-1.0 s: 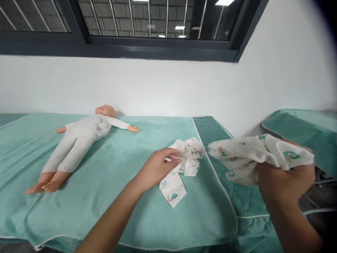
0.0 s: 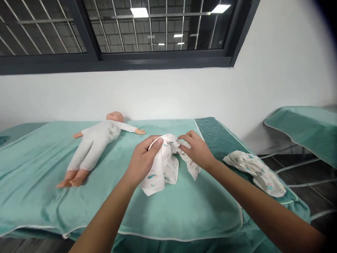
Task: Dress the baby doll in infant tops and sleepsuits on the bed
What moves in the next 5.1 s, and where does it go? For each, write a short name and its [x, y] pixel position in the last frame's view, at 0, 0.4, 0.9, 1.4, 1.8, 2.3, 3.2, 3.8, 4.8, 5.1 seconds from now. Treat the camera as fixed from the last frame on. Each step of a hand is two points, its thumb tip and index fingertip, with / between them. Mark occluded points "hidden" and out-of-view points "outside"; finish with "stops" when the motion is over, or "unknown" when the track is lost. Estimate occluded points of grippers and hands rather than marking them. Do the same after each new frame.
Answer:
white printed long-sleeved baby top: [167, 160] [179, 169] [180, 160] [170, 144] [178, 150] [169, 156] [169, 155] [168, 146] [169, 148] [169, 149]
left hand: [163, 139]/[168, 138] [174, 158]/[180, 151] [164, 135]/[160, 134] [139, 128]/[139, 127] [141, 131]/[133, 136] [153, 135]/[150, 131] [156, 138]/[147, 130] [158, 132]/[151, 123] [158, 134]/[156, 131] [159, 134]/[158, 133]
right hand: [182, 143]/[177, 138] [169, 128]/[165, 129] [183, 133]/[174, 126] [206, 122]/[195, 120] [206, 124]/[204, 127] [182, 134]/[180, 130] [169, 140]/[170, 131] [169, 134]/[172, 124] [171, 135]/[172, 129] [171, 136]/[171, 131]

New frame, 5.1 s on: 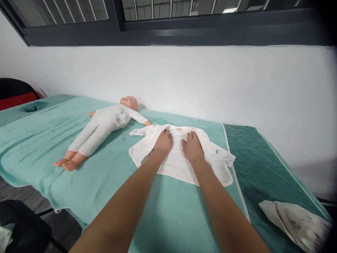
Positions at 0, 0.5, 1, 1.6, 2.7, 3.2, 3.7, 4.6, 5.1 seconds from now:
white printed long-sleeved baby top: [178, 155] [177, 156] [174, 155] [171, 154] [170, 156] [175, 156] [178, 156] [176, 156] [175, 156]
left hand: [171, 132]/[170, 130] [174, 136]/[171, 130] [152, 138]/[155, 134] [131, 133]/[133, 130] [155, 159]/[156, 157] [167, 171]/[164, 166] [158, 165]/[162, 161] [143, 159]/[148, 154] [146, 159]/[148, 153]
right hand: [185, 139]/[187, 133] [177, 141]/[184, 134] [174, 143]/[177, 135] [170, 147]/[172, 139] [172, 143]/[171, 137] [158, 141]/[168, 138] [173, 135]/[172, 134] [153, 141]/[155, 131] [150, 139]/[153, 130]

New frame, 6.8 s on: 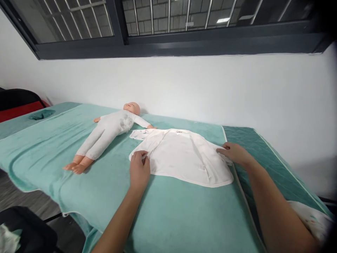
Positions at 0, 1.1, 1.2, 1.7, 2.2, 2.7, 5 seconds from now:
baby doll with white cloth body: [112, 125] [112, 125] [112, 125] [112, 125] [112, 125] [112, 125] [180, 144]
white printed long-sleeved baby top: [180, 156] [180, 156] [180, 156] [176, 156] [174, 155] [168, 155] [168, 155]
left hand: [147, 157]/[148, 154] [149, 158]/[151, 153] [152, 155]/[153, 149] [156, 134]/[157, 135] [155, 133]/[156, 133] [154, 135]/[158, 132] [164, 144]/[167, 144]

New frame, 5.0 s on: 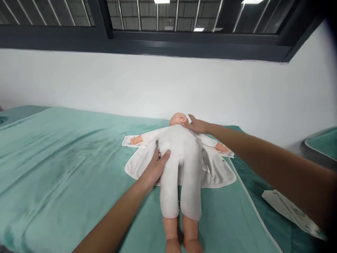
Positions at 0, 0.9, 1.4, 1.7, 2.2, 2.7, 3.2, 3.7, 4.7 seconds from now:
baby doll with white cloth body: [181, 148] [180, 151] [182, 153] [185, 155] [183, 156] [183, 156] [180, 156] [190, 154] [190, 154]
white printed long-sleeved baby top: [208, 169] [159, 167] [156, 166] [157, 166] [157, 167] [158, 166] [158, 164] [161, 161] [176, 152]
left hand: [167, 151]/[168, 150] [153, 144]/[151, 145] [144, 144]/[144, 144] [141, 141]/[142, 144] [147, 143]/[149, 146] [151, 141]/[151, 144] [151, 142]/[151, 142] [159, 141]/[157, 144] [193, 167]/[197, 160]
right hand: [182, 124]/[188, 116] [152, 137]/[156, 133] [155, 139]/[161, 138] [160, 141]/[166, 139] [160, 141]/[166, 139] [160, 141]/[165, 138] [161, 133]/[162, 132] [207, 141]/[205, 142] [194, 149]/[189, 139]

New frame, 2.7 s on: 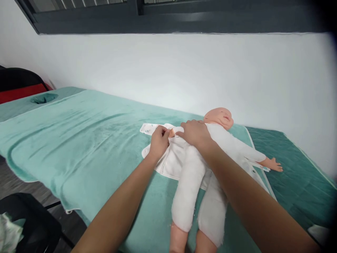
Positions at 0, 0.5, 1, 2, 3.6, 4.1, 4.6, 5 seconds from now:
baby doll with white cloth body: [203, 153] [202, 153] [220, 154] [220, 154] [197, 139] [193, 141] [190, 140] [189, 140]
white printed long-sleeved baby top: [173, 158] [173, 156] [177, 153] [197, 147] [226, 169] [213, 167] [224, 159] [218, 155]
left hand: [168, 131]/[168, 133] [168, 132]/[168, 131] [177, 132]/[175, 134] [217, 170]/[222, 162] [236, 154]/[241, 150] [231, 139]/[239, 135] [226, 140]/[229, 138] [231, 141]/[228, 136]
right hand: [178, 132]/[183, 130] [181, 124]/[181, 123] [236, 142]/[232, 142] [218, 148]/[213, 135] [278, 144]/[262, 148] [241, 151]/[247, 155] [288, 142]/[275, 150] unknown

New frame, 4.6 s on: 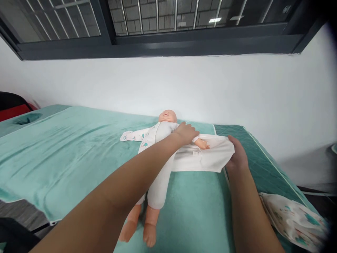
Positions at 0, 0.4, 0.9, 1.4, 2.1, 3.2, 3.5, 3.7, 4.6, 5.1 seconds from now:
baby doll with white cloth body: [161, 143] [160, 143] [164, 151] stops
white printed long-sleeved baby top: [190, 155] [183, 152] [174, 148] [168, 150] [163, 147] stops
left hand: [190, 139]/[194, 137] [194, 139]/[193, 135] [185, 122]/[184, 124] [167, 123]/[170, 122] [156, 124]/[158, 120] [136, 170]/[139, 173] [135, 172]/[136, 164] [133, 175]/[138, 164] [132, 174]/[141, 166] [134, 165]/[138, 163]

